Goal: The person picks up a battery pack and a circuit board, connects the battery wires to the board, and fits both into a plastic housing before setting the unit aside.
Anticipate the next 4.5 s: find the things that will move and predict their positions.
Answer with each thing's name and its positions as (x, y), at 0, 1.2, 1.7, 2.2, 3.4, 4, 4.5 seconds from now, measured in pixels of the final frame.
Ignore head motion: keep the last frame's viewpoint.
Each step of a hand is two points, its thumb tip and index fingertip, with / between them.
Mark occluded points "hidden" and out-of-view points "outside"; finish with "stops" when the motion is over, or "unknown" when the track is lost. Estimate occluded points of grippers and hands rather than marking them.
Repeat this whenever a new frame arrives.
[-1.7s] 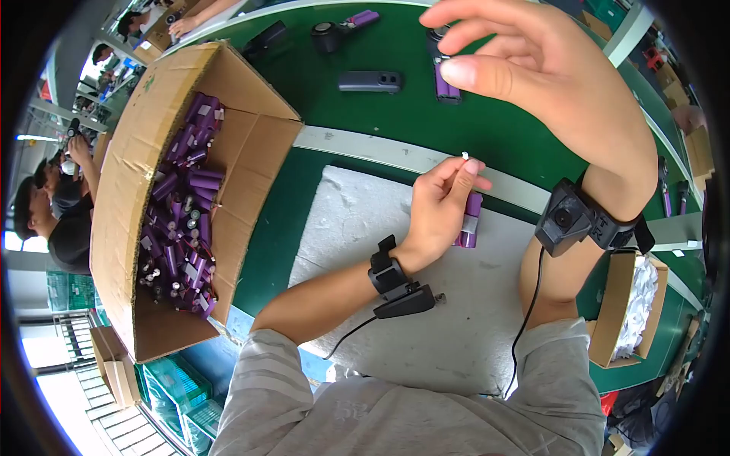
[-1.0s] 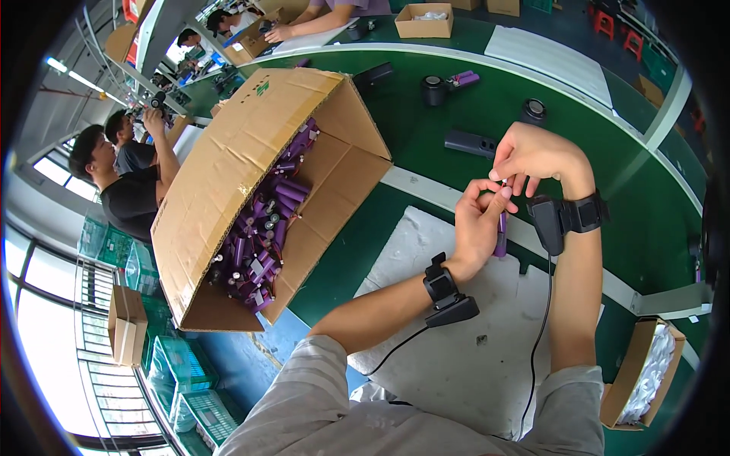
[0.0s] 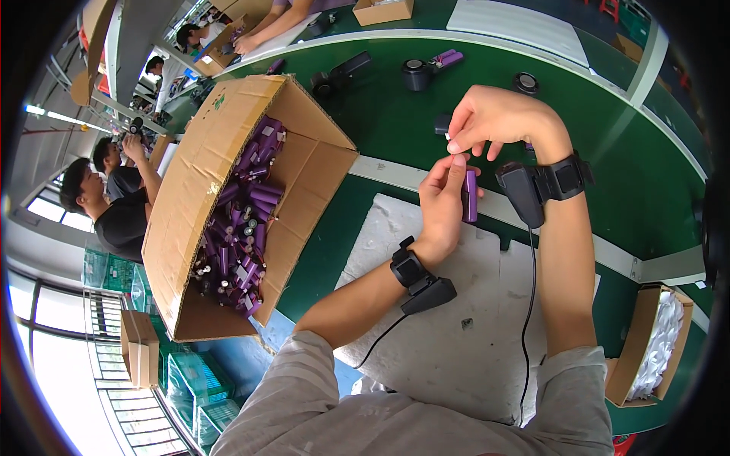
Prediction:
purple battery pack: (470, 196) (598, 83) (606, 80) (648, 209) hidden hidden hidden
black handheld fan housing: (340, 73) (340, 73) (406, 57) (497, 343) (505, 304) (501, 310) (500, 309)
left hand: (456, 154)/(469, 158) (397, 65)/(357, 56) (382, 70)/(362, 58) (503, 302)/(542, 280) (490, 311)/(498, 303) (481, 315)/(500, 303) (476, 306)/(491, 309)
right hand: (457, 147)/(459, 139) (609, 35)/(601, 33) (639, 25)/(624, 14) (672, 142)/(647, 125) (503, 314)/(506, 302) (499, 319)/(501, 311) (500, 322)/(498, 315)

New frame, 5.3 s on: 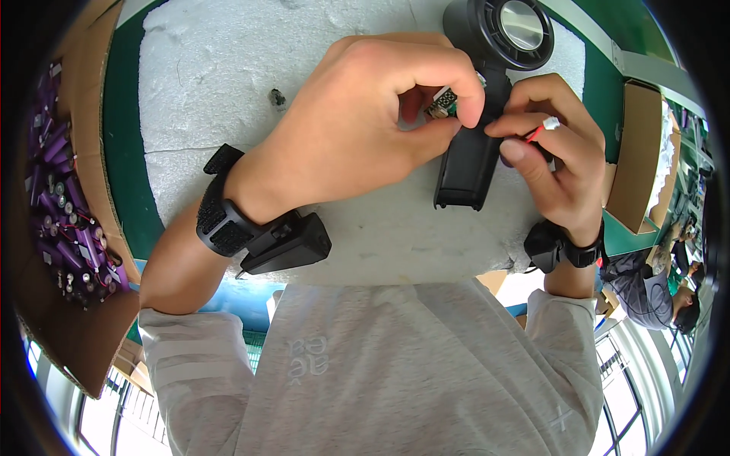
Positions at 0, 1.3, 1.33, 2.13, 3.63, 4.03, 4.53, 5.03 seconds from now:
purple battery pack: hidden (497, 165) (497, 166) (491, 164) (488, 173) (491, 170) (497, 167) (516, 149)
small green circuit board: (445, 103) (447, 100) (445, 99) (460, 86) (469, 95) (481, 98) stops
left hand: (429, 121)/(456, 117) (434, 121)/(469, 108) (435, 122)/(472, 107) (432, 117)/(467, 70) (438, 119)/(499, 63) (439, 117)/(472, 60) (429, 113)/(475, 88) (422, 104)/(469, 89)
right hand: (494, 141)/(501, 124) (477, 134)/(472, 118) (476, 133)/(472, 117) (470, 127)/(471, 112) (475, 124)/(478, 106) (484, 120)/(499, 73) (483, 114)/(497, 67) (481, 114)/(492, 74)

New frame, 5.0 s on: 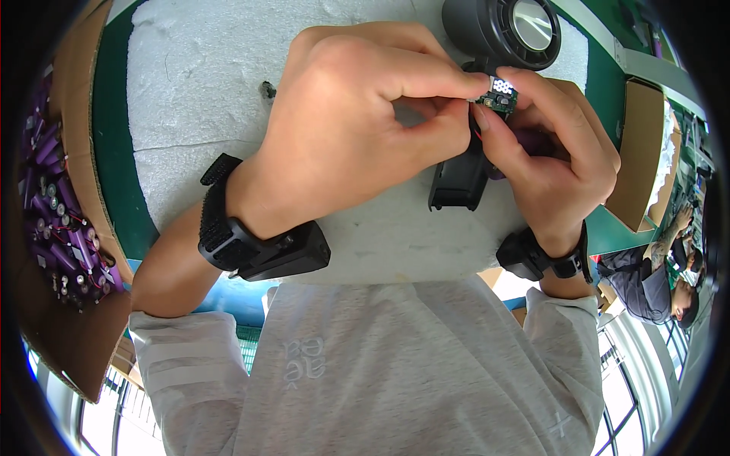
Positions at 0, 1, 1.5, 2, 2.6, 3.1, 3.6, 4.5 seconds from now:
purple battery pack: (527, 146) (506, 172) (504, 169) (524, 155) (522, 161) (533, 140) (548, 169) (526, 205)
black handheld fan housing: (479, 114) (475, 121) (470, 121) (467, 127) (467, 120) (461, 106) (460, 105) (454, 95)
small green circuit board: (495, 95) (479, 102) (477, 101) (481, 100) (470, 116) (462, 72) (462, 67) (465, 80)
left hand: (428, 96)/(480, 81) (466, 118)/(497, 69) (454, 114)/(476, 79) (442, 107)/(492, 78) (450, 97)/(503, 77) (453, 66)/(519, 50) (443, 90)/(491, 50) (455, 88)/(482, 48)
right hand: (490, 108)/(504, 66) (491, 109)/(500, 88) (489, 113)/(498, 88) (492, 108)/(510, 89) (503, 190)/(504, 124) (516, 163)/(516, 102) (575, 258)/(502, 87) (515, 313)/(514, 116)

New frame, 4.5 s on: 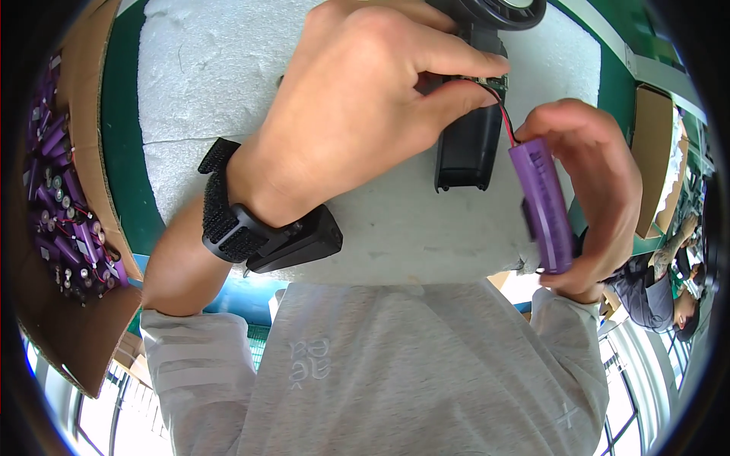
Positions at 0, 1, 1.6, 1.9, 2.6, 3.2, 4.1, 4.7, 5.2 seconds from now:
purple battery pack: (543, 205) (477, 162) (476, 159) (476, 155) (464, 145) (463, 155) hidden hidden hidden
black handheld fan housing: (477, 97) (478, 77) (478, 75) (477, 75) (474, 73) (469, 83) hidden hidden hidden
small green circuit board: (488, 83) (494, 84) (494, 77) (488, 79) (499, 94) (510, 109) hidden hidden hidden
left hand: (478, 90)/(504, 53) (486, 84)/(512, 55) (472, 82)/(500, 50) (462, 88)/(492, 49) (460, 94)/(511, 24) (481, 168)/(545, 87) (433, 49)/(458, 2) outside unknown
right hand: (530, 310)/(534, 119) (481, 200)/(482, 114) (486, 191)/(491, 140) (480, 188)/(488, 141) (479, 138)/(512, 70) (495, 182)/(527, 153) unknown

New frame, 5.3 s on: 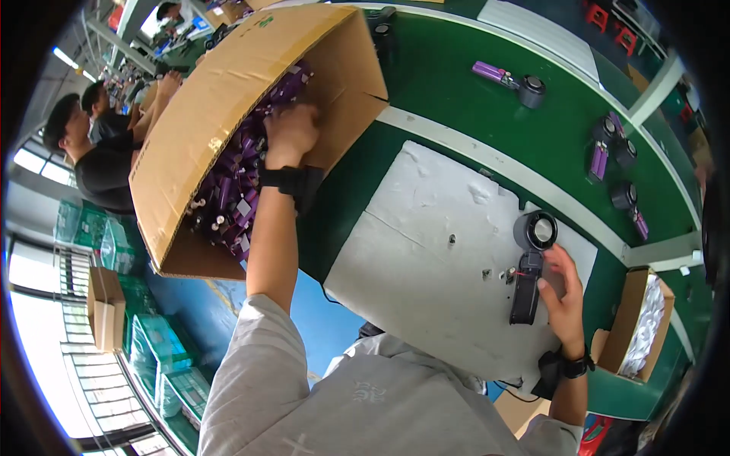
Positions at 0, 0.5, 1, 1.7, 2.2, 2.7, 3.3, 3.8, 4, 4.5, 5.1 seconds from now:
black handheld fan housing: (529, 264) (529, 264) (526, 249) (533, 254) (533, 264) stops
purple battery pack: hidden hidden (592, 261) (550, 265) (544, 269) (539, 273) (562, 262) (552, 270) stops
small green circuit board: (508, 275) (508, 275) (508, 275) (517, 254) (520, 257) (519, 256) (520, 250) (518, 257) (519, 250) (518, 247) (522, 245)
left hand: (306, 127)/(314, 111) (322, 101)/(317, 85) (530, 275)/(550, 232) (528, 259)/(540, 246) (511, 252)/(529, 242) (513, 255)/(530, 252) (518, 259)/(530, 251) (521, 263)/(530, 255) (528, 258)/(530, 255) (527, 252)/(530, 251) (520, 256)/(536, 241)
right hand: (544, 285)/(552, 245) (577, 268)/(574, 255) (591, 251)/(581, 243) (538, 255)/(549, 246) (534, 263)/(541, 248) (531, 268)/(537, 252) (556, 259)/(556, 252) (536, 265)/(539, 259) (523, 269)/(533, 259) (530, 262)/(533, 256) (530, 261)/(530, 254)

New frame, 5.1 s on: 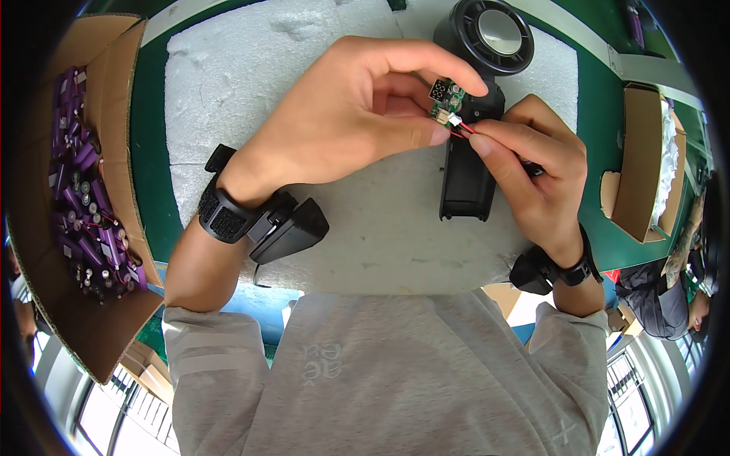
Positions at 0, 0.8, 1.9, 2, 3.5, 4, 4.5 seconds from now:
black handheld fan housing: (481, 112) (481, 112) (481, 112) (481, 112) (471, 127) stops
purple battery pack: (532, 169) (524, 172) (524, 147) stops
small green circuit board: (447, 101) (461, 104) (477, 115) (476, 116) (478, 113) (476, 117) (474, 127)
left hand: (448, 142)/(481, 96) (429, 128)/(463, 85) (431, 121)/(477, 100) (431, 121)/(476, 101) (445, 136)/(441, 120) (441, 145)/(437, 139) (446, 144)/(451, 102)
right hand: (477, 141)/(473, 126) (470, 146)/(471, 132) (470, 129)/(492, 95) (472, 130)/(492, 95) (484, 123)/(496, 106) (484, 125)/(493, 112) (485, 135)/(489, 112)

